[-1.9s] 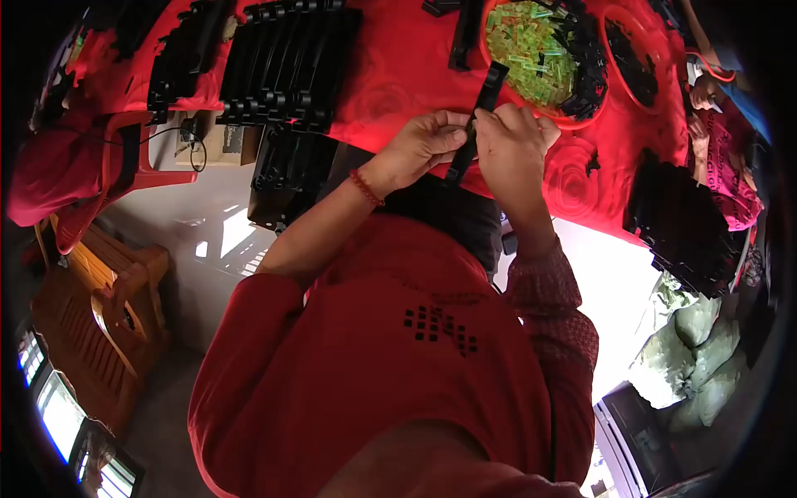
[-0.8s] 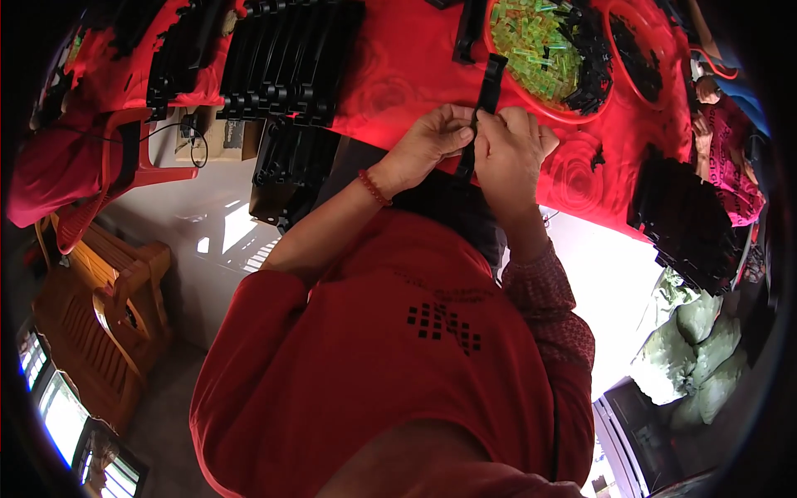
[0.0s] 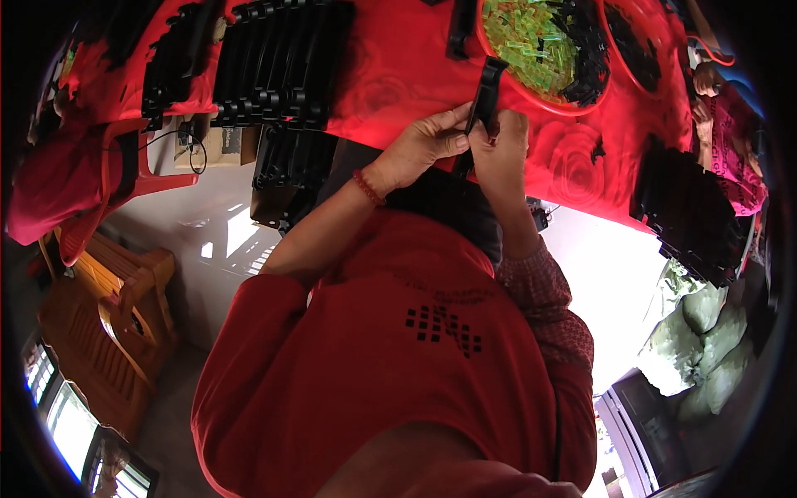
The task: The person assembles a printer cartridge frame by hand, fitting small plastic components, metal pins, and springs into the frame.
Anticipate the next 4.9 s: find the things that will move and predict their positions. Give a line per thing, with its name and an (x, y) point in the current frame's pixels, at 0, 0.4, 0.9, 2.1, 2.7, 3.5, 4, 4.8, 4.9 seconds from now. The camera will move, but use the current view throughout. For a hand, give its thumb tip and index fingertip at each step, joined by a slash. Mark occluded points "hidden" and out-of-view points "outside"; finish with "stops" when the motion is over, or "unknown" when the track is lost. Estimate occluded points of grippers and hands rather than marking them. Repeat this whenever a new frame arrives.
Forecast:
long black plastic cartridge frame: (479, 117) (475, 115) (481, 115) (478, 113) (480, 111) (477, 113) (458, 98) (467, 103) (468, 103)
left hand: (469, 141)/(478, 105) (464, 125)/(479, 104) (465, 133)/(478, 101) (456, 108)/(487, 97) (457, 105)/(487, 92) (459, 115)/(475, 100) (437, 93)/(464, 83) (453, 96)/(477, 101) (454, 96)/(479, 101)
right hand: (474, 124)/(489, 120) (473, 130)/(484, 111) (475, 119)/(479, 113) (520, 124)/(505, 102) (485, 130)/(494, 108) (474, 120)/(469, 117) (497, 109)/(499, 94) (534, 41)/(547, 53) (538, 37)/(549, 48)

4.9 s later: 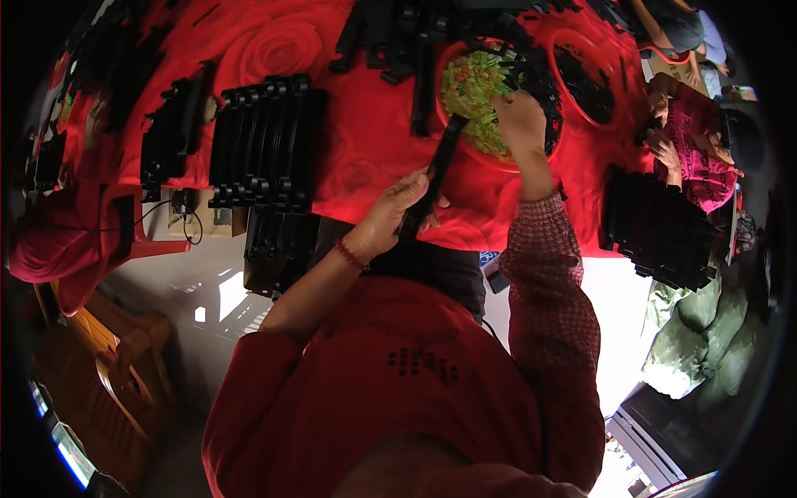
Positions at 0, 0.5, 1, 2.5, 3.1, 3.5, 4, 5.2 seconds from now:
long black plastic cartridge frame: (433, 177) (433, 179) (428, 171) (424, 182) (437, 185) (441, 187) (443, 192) (439, 202)
small black plastic strip: hidden (510, 101) (484, 155) (460, 192) (475, 182) (483, 179) (453, 190) hidden
left hand: (420, 173)/(443, 172) (418, 174)/(443, 180) (440, 193)/(449, 173) (400, 169)/(447, 179) (417, 179)/(452, 182) (419, 180)/(454, 183) (422, 183)/(451, 190) (428, 190)/(444, 204)
right hand: (494, 98)/(505, 106) (517, 89)/(515, 89) (501, 146)/(490, 141) (478, 178)/(470, 178) (491, 173)/(483, 171) (502, 172)/(495, 168) (458, 183)/(461, 187) (445, 182)/(451, 186)

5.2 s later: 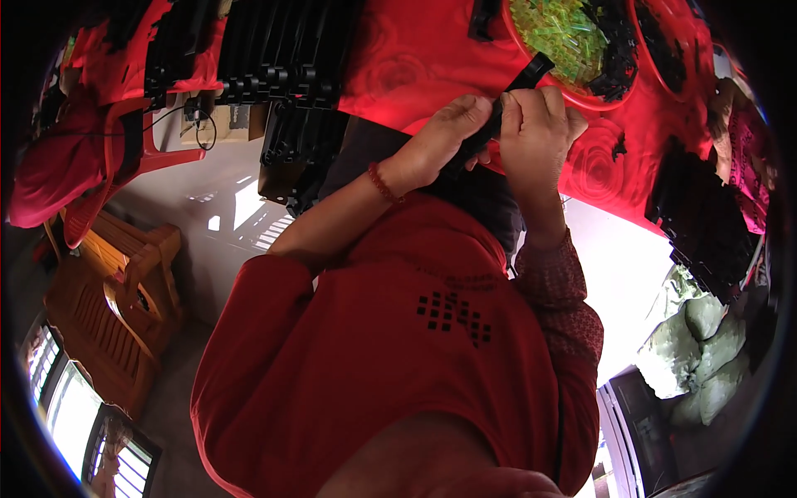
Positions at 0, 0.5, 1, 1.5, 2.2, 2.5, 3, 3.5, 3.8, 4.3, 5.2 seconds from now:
long black plastic cartridge frame: (494, 117) (469, 125) (465, 126) (464, 124) (466, 132) (472, 137) (474, 143) (475, 142) (484, 132) (482, 141) (482, 67)
left hand: (484, 100)/(499, 121) (469, 135)/(466, 134) (465, 131)/(449, 129) (464, 131)/(458, 133) (467, 134)/(477, 139) (475, 141)/(480, 144) (479, 147)/(483, 154) (475, 143)/(481, 149) (484, 136)/(494, 140) (470, 151)/(495, 135) (479, 73)/(488, 61)
right hand: (505, 96)/(511, 102) (480, 113)/(482, 116) (475, 116)/(478, 116) (503, 118)/(517, 99) (473, 140)/(503, 104) (473, 145)/(507, 115) (477, 158)/(514, 133) (467, 163)/(505, 136) (487, 138)/(522, 115) (523, 141)/(579, 96) (499, 145)/(523, 127)

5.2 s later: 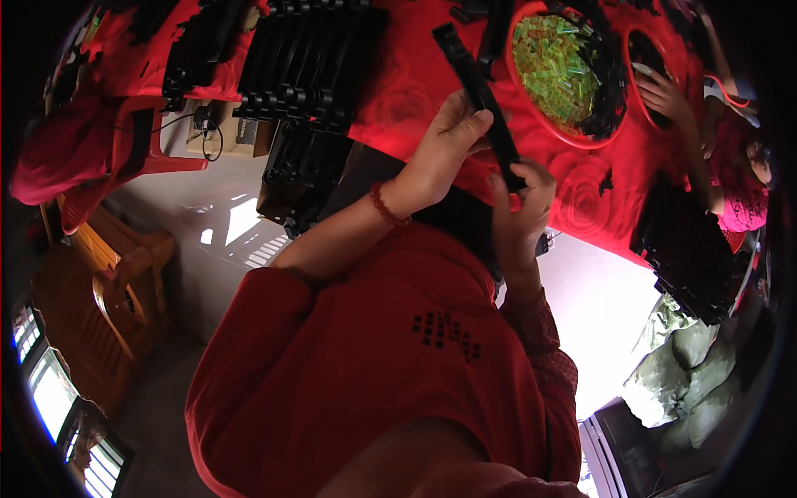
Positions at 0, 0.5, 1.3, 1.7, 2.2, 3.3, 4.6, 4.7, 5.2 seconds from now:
long black plastic cartridge frame: (483, 106) (489, 119) (489, 159) (492, 159) (477, 153) (481, 134) stops
left hand: (480, 111)/(489, 100) (491, 125)/(496, 118) (493, 160)/(494, 155) (481, 122)/(503, 151) (484, 176)/(481, 129) (474, 146)/(481, 123) (471, 147)/(469, 138) stops
right hand: (493, 179)/(517, 162) (515, 169)/(530, 142) (552, 153)/(552, 119) (561, 134)/(558, 109) (542, 141)/(539, 126) (546, 100)/(550, 91) (506, 143)/(507, 139) stops

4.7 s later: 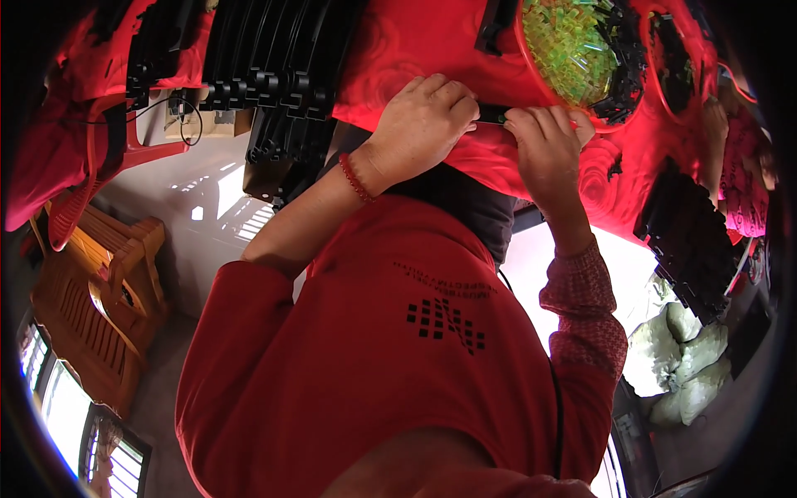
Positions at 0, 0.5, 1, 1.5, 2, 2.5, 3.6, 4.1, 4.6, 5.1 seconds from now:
long black plastic cartridge frame: (487, 115) (485, 113) (473, 110) (486, 129) (487, 138) (485, 131) (485, 127) (468, 119) (495, 132) (491, 141)
small translucent green piece: hidden hidden (540, 128) (544, 130) (547, 132) (506, 138) hidden hidden hidden hidden
left hand: (470, 125)/(467, 115) (468, 125)/(469, 112) (456, 104)/(472, 91) (471, 134)/(497, 104) (469, 135)/(485, 113) (465, 135)/(468, 110) (467, 133)/(471, 107) (450, 142)/(436, 112) (485, 154)/(477, 124) (472, 129)/(491, 146)
right hand: (511, 124)/(512, 118) (511, 125)/(508, 114) (549, 139)/(550, 131) (534, 129)/(523, 121) (561, 137)/(559, 128) (513, 142)/(520, 139) (511, 135)/(512, 131) (582, 70)/(585, 65) (585, 101)/(573, 91) (573, 116)/(583, 108)

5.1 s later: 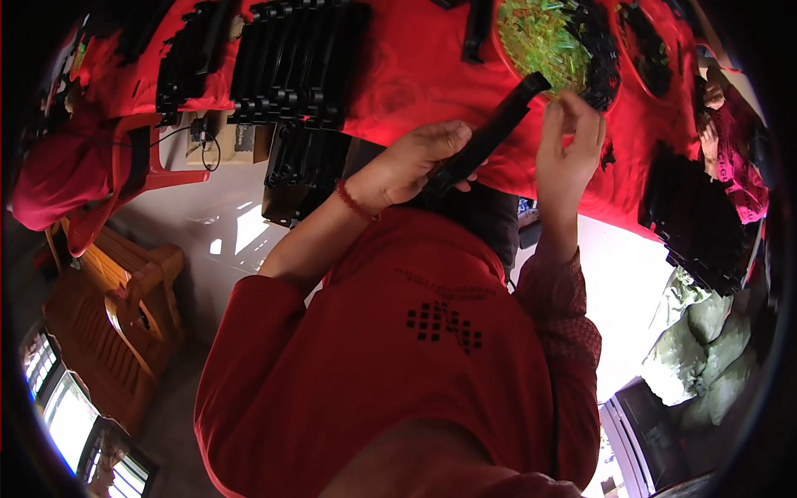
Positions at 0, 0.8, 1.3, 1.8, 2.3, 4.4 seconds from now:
long black plastic cartridge frame: (484, 139) (483, 134) (480, 134) (455, 113) (361, 31) (345, 61)
left hand: (466, 129)/(486, 145) (464, 126)/(481, 130) (459, 127)/(470, 130) (434, 111)/(449, 112) (371, 70)/(343, 50) outside
right hand: (550, 104)/(559, 96) (480, 153)/(502, 115) (477, 151)/(502, 121) (452, 135)/(475, 102) (426, 123)/(431, 69) unknown

